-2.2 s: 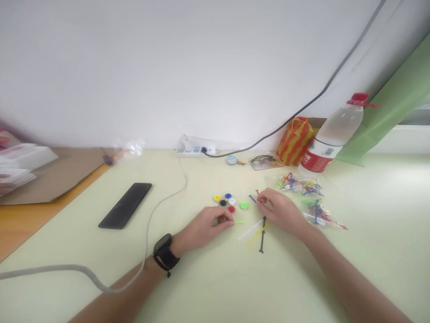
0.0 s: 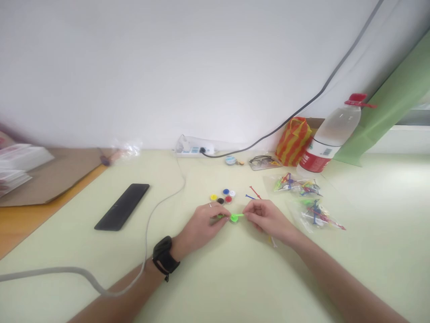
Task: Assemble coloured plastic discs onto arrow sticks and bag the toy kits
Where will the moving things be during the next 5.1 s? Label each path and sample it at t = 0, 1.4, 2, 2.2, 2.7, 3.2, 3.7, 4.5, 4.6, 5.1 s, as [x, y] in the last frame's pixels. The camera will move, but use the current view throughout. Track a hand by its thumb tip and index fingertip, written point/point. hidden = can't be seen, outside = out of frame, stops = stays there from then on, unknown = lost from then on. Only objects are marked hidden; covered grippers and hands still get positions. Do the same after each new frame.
green plastic disc: [234, 219] [235, 220] [235, 220] [235, 220] [235, 220] [235, 220] [235, 220] [238, 219] [249, 206] [258, 189]
green arrow stick: [234, 215] [234, 218] [234, 218] [234, 218] [234, 218] [234, 218] [234, 218] [239, 218] [249, 205] [257, 189]
red arrow stick: [255, 193] [255, 193] [255, 193] [255, 193] [255, 193] [255, 193] [257, 193] [261, 193] [259, 193] [247, 199]
left hand: [228, 217]/[234, 219] [231, 217]/[234, 205] [219, 200]/[227, 197] [219, 201]/[227, 199] [217, 201]/[220, 196] [220, 208]/[223, 192] [223, 208]/[228, 200] [234, 233]/[237, 220] [236, 242]/[244, 216] [229, 223]/[234, 215]
right hand: [245, 215]/[247, 217] [245, 215]/[243, 216] [249, 201]/[265, 221] [253, 199]/[263, 215] [262, 203]/[258, 207] [261, 203]/[258, 205] [260, 202]/[258, 207] [265, 194]/[260, 195] [264, 194]/[258, 192] [256, 203]/[249, 203]

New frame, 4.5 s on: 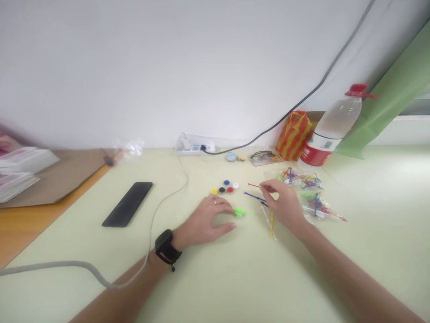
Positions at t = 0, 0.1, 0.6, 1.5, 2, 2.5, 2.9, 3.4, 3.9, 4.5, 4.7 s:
green plastic disc: [239, 213] [249, 200] [257, 184] stops
green arrow stick: [239, 212] [249, 199] [257, 183] stops
red plastic disc: [230, 189] [230, 189] [230, 189] [230, 189] [230, 197] [231, 215] [230, 212] [230, 212] [230, 214] [232, 215] [235, 214]
red arrow stick: [259, 186] [257, 186] [246, 192] [242, 194] [242, 201] [242, 212] [230, 214] [230, 214] [229, 214] [232, 215] [235, 220]
left hand: [235, 226]/[238, 215] [237, 235]/[244, 210] [230, 218]/[235, 210] [217, 203]/[215, 201] [223, 208]/[225, 194] [233, 220]/[236, 218] [234, 218]/[239, 212] [237, 218]/[240, 213] [235, 219]/[235, 215] [237, 221]/[236, 218] [237, 216]/[236, 215]
right hand: [265, 189]/[260, 190] [264, 188]/[257, 186] [256, 197]/[250, 198] [249, 207]/[241, 202] [248, 208]/[249, 217] [252, 212]/[257, 219] [242, 219]/[238, 225] [244, 218]/[237, 218] [240, 213]/[237, 212] [240, 210]/[239, 209] [243, 204]/[241, 197]

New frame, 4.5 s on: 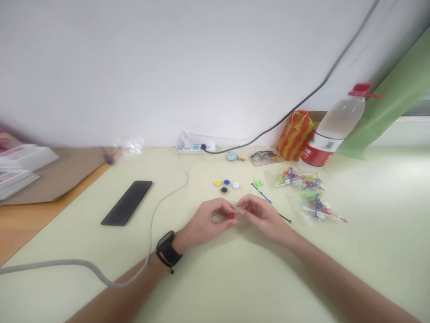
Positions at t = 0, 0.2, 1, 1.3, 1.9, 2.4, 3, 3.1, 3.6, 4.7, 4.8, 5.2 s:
red plastic disc: [232, 215] [236, 215] [232, 206] [233, 211] [229, 204] [222, 197] [219, 195] [221, 198] [233, 210] [233, 209] [233, 209] [229, 203]
red arrow stick: [232, 215] [236, 221] [234, 207] [234, 215] [230, 204] [223, 197] [220, 195] [223, 197] [233, 212] [233, 210] [233, 210] [230, 203]
left hand: [237, 221]/[236, 218] [237, 217]/[236, 215] [231, 205]/[232, 200] [236, 215]/[236, 210] [229, 202]/[230, 203] [221, 193]/[226, 197] [219, 192]/[223, 198] [222, 195]/[225, 202] [235, 210]/[236, 210] [233, 210]/[233, 211] [232, 209]/[233, 210] [229, 204]/[229, 204]
right hand: [240, 210]/[239, 209] [243, 204]/[241, 197] [240, 210]/[245, 220] [237, 213]/[241, 222] [244, 204]/[249, 221] [247, 198]/[258, 215] [245, 198]/[251, 208] [244, 201]/[250, 208] [236, 216]/[233, 213] [237, 216]/[234, 213] [238, 214]/[234, 209] [246, 211]/[257, 225]

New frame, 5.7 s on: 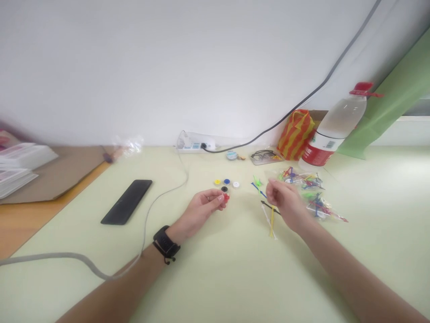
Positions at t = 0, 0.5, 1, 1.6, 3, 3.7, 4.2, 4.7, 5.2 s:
red plastic disc: [226, 197] [221, 194] [221, 194] [223, 197] [235, 219] [256, 196] stops
red arrow stick: [227, 197] [223, 197] [224, 194] [224, 196] [236, 222] [257, 197] stops
black plastic disc: [224, 188] [224, 188] [224, 188] [224, 188] [224, 188] [226, 199] [225, 208] [226, 206] [230, 206]
black arrow stick: [271, 207] [271, 207] [276, 211] [272, 189] [243, 212] [257, 191] [249, 187] [236, 203] [233, 207]
left hand: [226, 198]/[227, 199] [220, 192]/[223, 197] [220, 192]/[224, 196] [222, 194]/[224, 199] [234, 216]/[234, 220] [226, 209]/[232, 195] [228, 211]/[227, 208] [234, 213]/[234, 205] [236, 212]/[239, 207]
right hand: [267, 181]/[271, 198] [273, 206]/[276, 209] [277, 213]/[276, 214] [276, 196]/[273, 193] [237, 221]/[239, 221] [258, 198]/[257, 201] [256, 198]/[248, 198] [250, 210]/[234, 198] [247, 215]/[230, 204]

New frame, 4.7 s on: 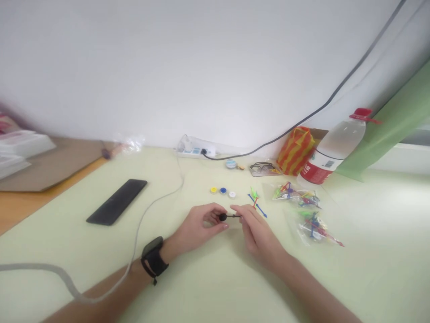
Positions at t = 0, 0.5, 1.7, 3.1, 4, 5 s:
black plastic disc: [222, 217] [226, 218] [230, 225] [227, 217] [223, 210] [223, 210]
black arrow stick: [232, 216] [230, 220] [224, 226] [229, 217] [225, 209] [226, 207]
white arrow stick: [265, 238] [265, 238] [265, 238] [265, 238] [265, 238] [258, 231]
left hand: [229, 225]/[230, 217] [232, 224]/[235, 219] [234, 230]/[231, 227] [227, 216]/[228, 211] [222, 205]/[225, 207] [222, 204]/[225, 207]
right hand: [246, 223]/[231, 209] [243, 229]/[226, 216] [242, 225]/[233, 214] [242, 227]/[259, 241] [264, 225]/[270, 230] [264, 227]/[264, 232]

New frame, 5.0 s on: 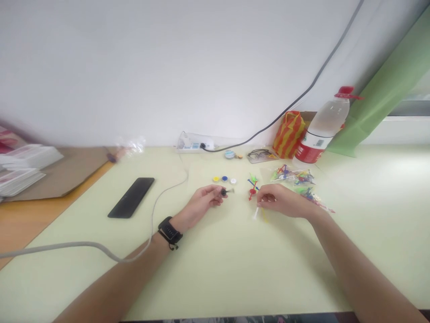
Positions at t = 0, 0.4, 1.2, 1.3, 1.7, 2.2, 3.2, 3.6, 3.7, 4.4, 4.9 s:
black plastic disc: [224, 192] [223, 191] [225, 194] [226, 195] [235, 205] [256, 192] hidden hidden hidden [258, 192] [258, 192]
black arrow stick: [226, 191] [226, 193] [227, 194] [228, 193] [235, 205] [256, 191] hidden hidden hidden [259, 191] [259, 191]
white plastic disc: [233, 180] [233, 180] [233, 180] [233, 180] [233, 180] [233, 180] [233, 180] [230, 199] [230, 205] [225, 200] [224, 204]
white arrow stick: [257, 210] [252, 196] [243, 185] [239, 185] [229, 181] [248, 181] [239, 186] [235, 198] [235, 203] [228, 201] [225, 206]
left hand: [222, 188]/[226, 191] [222, 188]/[226, 191] [224, 192]/[226, 190] [226, 194]/[226, 193] [231, 209]/[236, 209] [232, 215]/[240, 208] [232, 215]/[241, 205] [231, 209]/[233, 193] [232, 208]/[234, 198] [227, 204]/[230, 200] [229, 208]/[232, 206]
right hand: [261, 204]/[261, 208] [258, 191]/[261, 195] [251, 194]/[240, 187] [247, 197]/[238, 188] [240, 205]/[232, 191] [255, 192]/[247, 182] [241, 203]/[238, 191] [242, 198]/[249, 209] [241, 199]/[252, 212] [239, 209]/[235, 210] [236, 209]/[234, 209]

